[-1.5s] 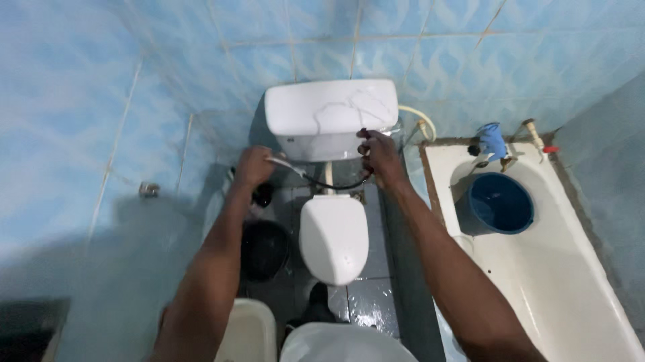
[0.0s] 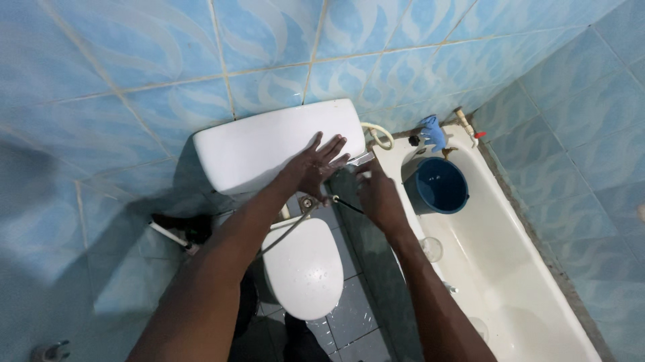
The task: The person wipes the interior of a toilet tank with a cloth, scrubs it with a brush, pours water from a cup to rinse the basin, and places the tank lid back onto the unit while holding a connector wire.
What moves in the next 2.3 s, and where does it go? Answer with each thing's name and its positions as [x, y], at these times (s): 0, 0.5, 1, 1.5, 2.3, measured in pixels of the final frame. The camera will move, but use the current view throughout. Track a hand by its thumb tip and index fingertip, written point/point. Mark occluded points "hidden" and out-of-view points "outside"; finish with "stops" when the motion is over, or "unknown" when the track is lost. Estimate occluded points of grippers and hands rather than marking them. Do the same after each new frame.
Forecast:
black bidet sprayer hose: [334, 199] [339, 234] [339, 228] [339, 242] [333, 232]
left hand: [325, 206]/[347, 155] [351, 146]/[344, 116] [337, 136]/[323, 111] [348, 138]/[343, 114] [307, 140]/[289, 114]
right hand: [360, 182]/[358, 173] [371, 176]/[369, 169] [370, 178]/[369, 170] [375, 175]/[376, 173] [365, 162]/[364, 158]

